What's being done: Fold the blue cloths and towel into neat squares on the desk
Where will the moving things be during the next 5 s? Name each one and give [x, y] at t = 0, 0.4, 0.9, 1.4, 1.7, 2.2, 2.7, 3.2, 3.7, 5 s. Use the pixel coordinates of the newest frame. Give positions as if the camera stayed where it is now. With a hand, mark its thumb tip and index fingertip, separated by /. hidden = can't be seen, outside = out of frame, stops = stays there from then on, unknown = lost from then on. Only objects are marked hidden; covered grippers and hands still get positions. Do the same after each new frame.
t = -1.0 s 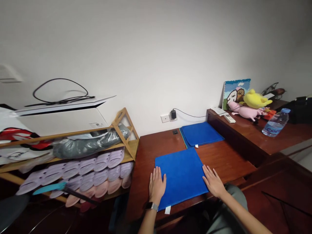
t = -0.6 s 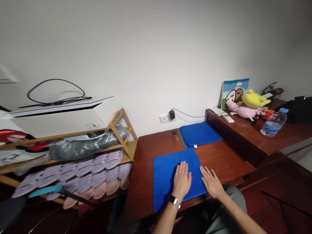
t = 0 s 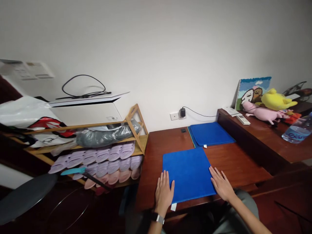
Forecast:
left hand: [173, 180]/[168, 170] [172, 180]/[168, 170] [175, 178]/[174, 167] [197, 159]/[194, 151] [170, 159]/[167, 152] [168, 159]/[166, 152] [198, 170]/[195, 160] [166, 175]/[164, 165] [167, 174]/[164, 165] [170, 180]/[165, 170]
right hand: [211, 179]/[208, 168] [203, 163]/[202, 156] [198, 155]/[199, 149] [199, 156]/[199, 149] [199, 155]/[200, 149] [200, 160]/[201, 154] [201, 163]/[201, 155] [202, 163]/[202, 155] [206, 172]/[206, 163] [199, 156]/[200, 149]

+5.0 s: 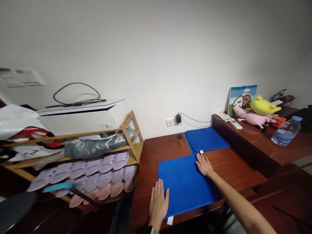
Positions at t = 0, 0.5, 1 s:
left hand: [167, 190]/[162, 179] [180, 178]/[178, 167] [177, 165]/[174, 159]

